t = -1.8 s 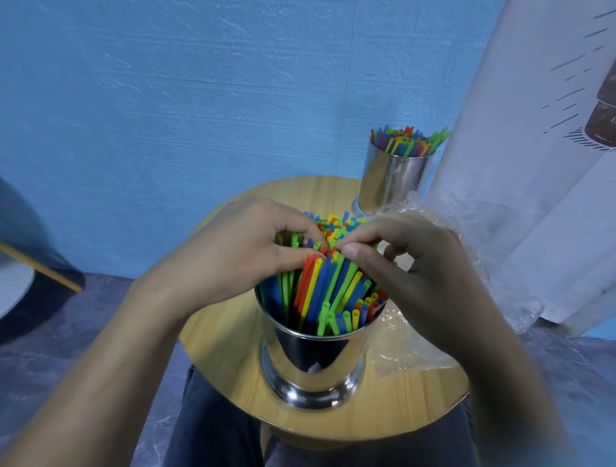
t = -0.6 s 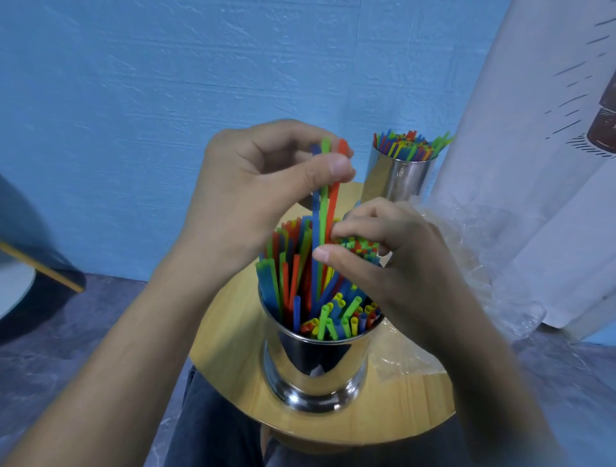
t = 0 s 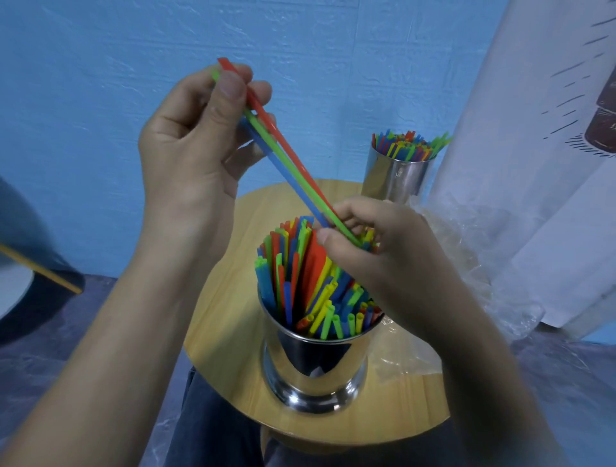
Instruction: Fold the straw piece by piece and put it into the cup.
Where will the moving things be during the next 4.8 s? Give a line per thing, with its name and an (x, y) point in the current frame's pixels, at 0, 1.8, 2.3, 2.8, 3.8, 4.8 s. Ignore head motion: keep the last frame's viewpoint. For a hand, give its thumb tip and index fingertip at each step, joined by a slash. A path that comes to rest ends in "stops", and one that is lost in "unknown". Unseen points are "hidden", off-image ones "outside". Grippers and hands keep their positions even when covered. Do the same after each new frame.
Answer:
bunch of red, green and blue straws: (291, 162) (300, 175) (374, 168) (362, 232) hidden hidden
red straw: hidden hidden hidden hidden (304, 252) (299, 172)
left hand: (231, 80)/(248, 80) (208, 152)/(215, 150) (285, 175)/(293, 173) (301, 235)/(308, 226) (322, 222)/(316, 218) (218, 145)/(219, 147)
right hand: (318, 230)/(321, 242) (362, 174)/(367, 163) unknown

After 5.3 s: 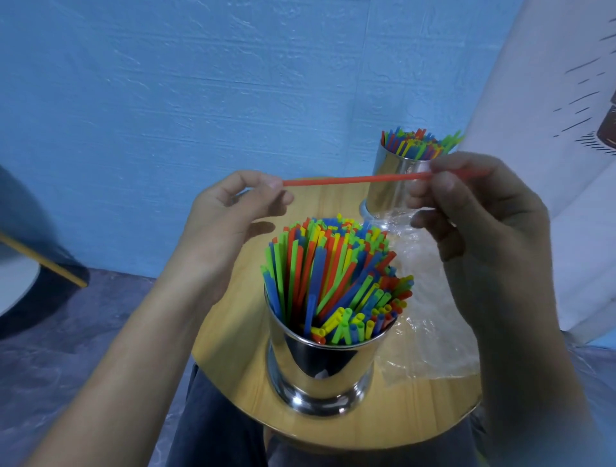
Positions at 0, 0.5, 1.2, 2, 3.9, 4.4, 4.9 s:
red straw: (375, 178) (401, 226) hidden hidden hidden hidden hidden
pair of green and red straws: hidden hidden hidden (270, 174) (338, 184) (374, 201) (414, 220)
left hand: (276, 182)/(278, 192) (322, 232)/(326, 226) (331, 231)/(331, 231) (228, 104)/(235, 104) (242, 159)/(243, 162) (314, 229)/(330, 223) (322, 225)/(325, 230)
right hand: (442, 178)/(433, 168) (416, 183)/(402, 178) (366, 239)/(355, 242) (369, 231)/(355, 243) (386, 204)/(389, 193) unknown

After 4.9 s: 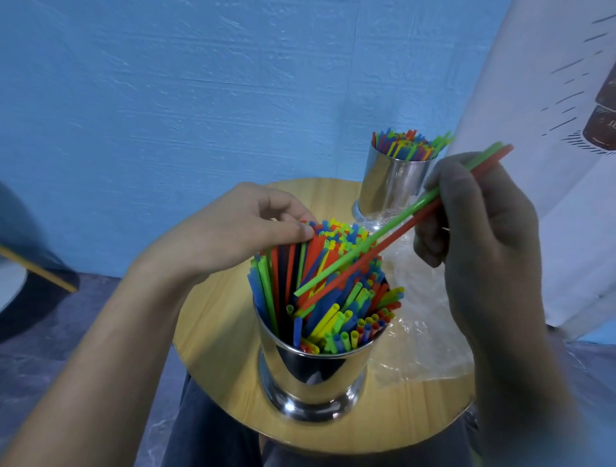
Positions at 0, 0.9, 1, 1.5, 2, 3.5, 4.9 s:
green straw: hidden hidden hidden (309, 217) (254, 159) (366, 233) hidden
left hand: (312, 229)/(315, 233) (315, 221)/(320, 208) (318, 221)/(321, 210) (314, 183)/(317, 172) (194, 90)/(193, 83) (314, 228)/(322, 226) (178, 119)/(186, 120)
right hand: (453, 169)/(439, 201) (346, 241)/(351, 238) (342, 244)/(347, 244) (354, 235)/(341, 239) (351, 235)/(334, 216) (367, 226)/(390, 185) (365, 222)/(349, 215)

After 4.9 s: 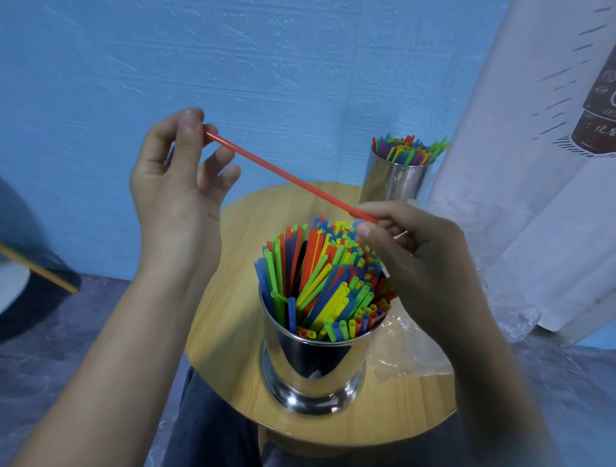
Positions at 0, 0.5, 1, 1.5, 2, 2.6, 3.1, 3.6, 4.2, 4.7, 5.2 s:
red straw: (291, 177) (411, 209) (360, 243) hidden hidden hidden hidden hidden hidden hidden hidden
pair of red and blue straws: hidden hidden hidden (314, 232) (272, 150) (296, 173) (401, 189) (415, 217) hidden hidden hidden
pair of red straws: hidden hidden hidden hidden hidden hidden hidden hidden (304, 259) (302, 247) (301, 240)
left hand: (193, 123)/(200, 124) (309, 211)/(324, 200) (319, 226)/(323, 230) (325, 202)/(325, 203) (208, 89)/(209, 92) (214, 135)/(219, 132) (303, 211)/(301, 217) (320, 244)/(328, 225) (320, 237)/(319, 232) (325, 212)/(325, 203) (317, 197)/(324, 187)
right hand: (366, 220)/(350, 213) (479, 184)/(461, 191) (371, 225)/(384, 202) (359, 236)/(347, 233) (350, 239)/(352, 214) (370, 218)/(361, 214) (453, 171)/(431, 172) (439, 186)/(426, 207) (361, 231)/(341, 237) (354, 240)/(343, 251) (361, 233)/(350, 247)

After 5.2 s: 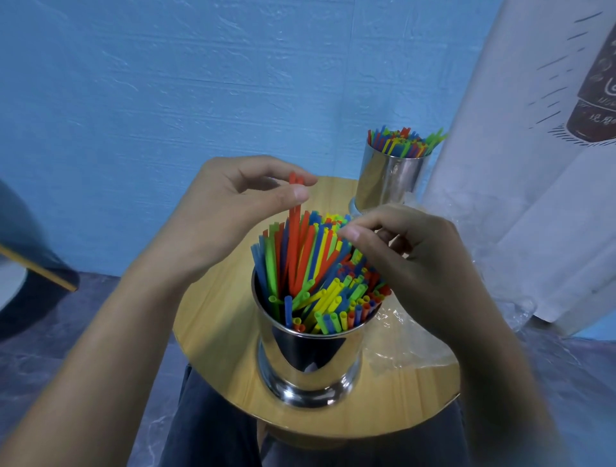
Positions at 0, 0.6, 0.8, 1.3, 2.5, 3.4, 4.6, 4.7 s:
pair of red straws: (294, 233) (245, 161) (244, 156) (361, 180) (340, 257) hidden hidden hidden
pair of red straws: hidden hidden hidden hidden hidden (298, 232) (321, 242) (322, 239)
left hand: (308, 188)/(316, 179) (185, 90)/(200, 77) (167, 90)/(178, 82) (258, 161)/(255, 164) (309, 226)/(316, 217) (315, 206)/(313, 206) (338, 212)/(336, 205) (332, 212)/(332, 207)
right hand: (354, 225)/(343, 239) (342, 232)/(332, 226) (343, 228)/(331, 216) (407, 189)/(393, 178) (365, 210)/(345, 233) (337, 232)/(337, 241) (326, 223)/(338, 250) (325, 222)/(333, 245)

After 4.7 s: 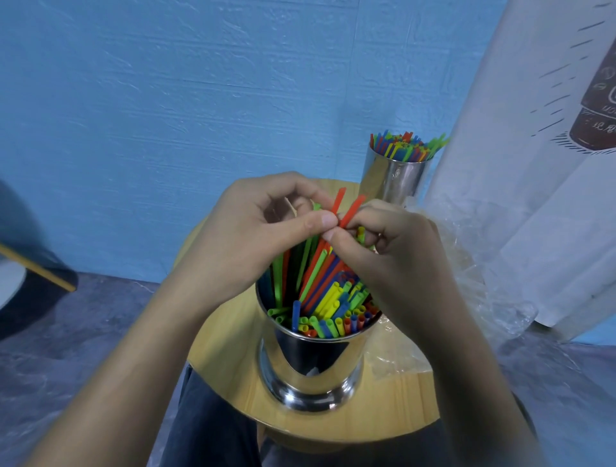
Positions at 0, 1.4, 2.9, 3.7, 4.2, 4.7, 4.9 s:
pair of red straws: (326, 243) (244, 147) (326, 266) (319, 279) stops
pair of yellow and red straws: hidden hidden hidden (299, 256) (302, 242) (249, 137) (255, 150)
left hand: (337, 217)/(338, 212) (178, 80)/(204, 83) (310, 240)/(314, 236) (311, 235)/(307, 237) (323, 214)/(318, 216) (202, 81)/(204, 78) (189, 98)/(193, 101)
right hand: (330, 226)/(337, 249) (338, 215)/(321, 212) (338, 233)/(340, 237) (343, 209)/(324, 201) (348, 214)/(325, 214) (347, 217)/(330, 204) (341, 216)/(333, 193)

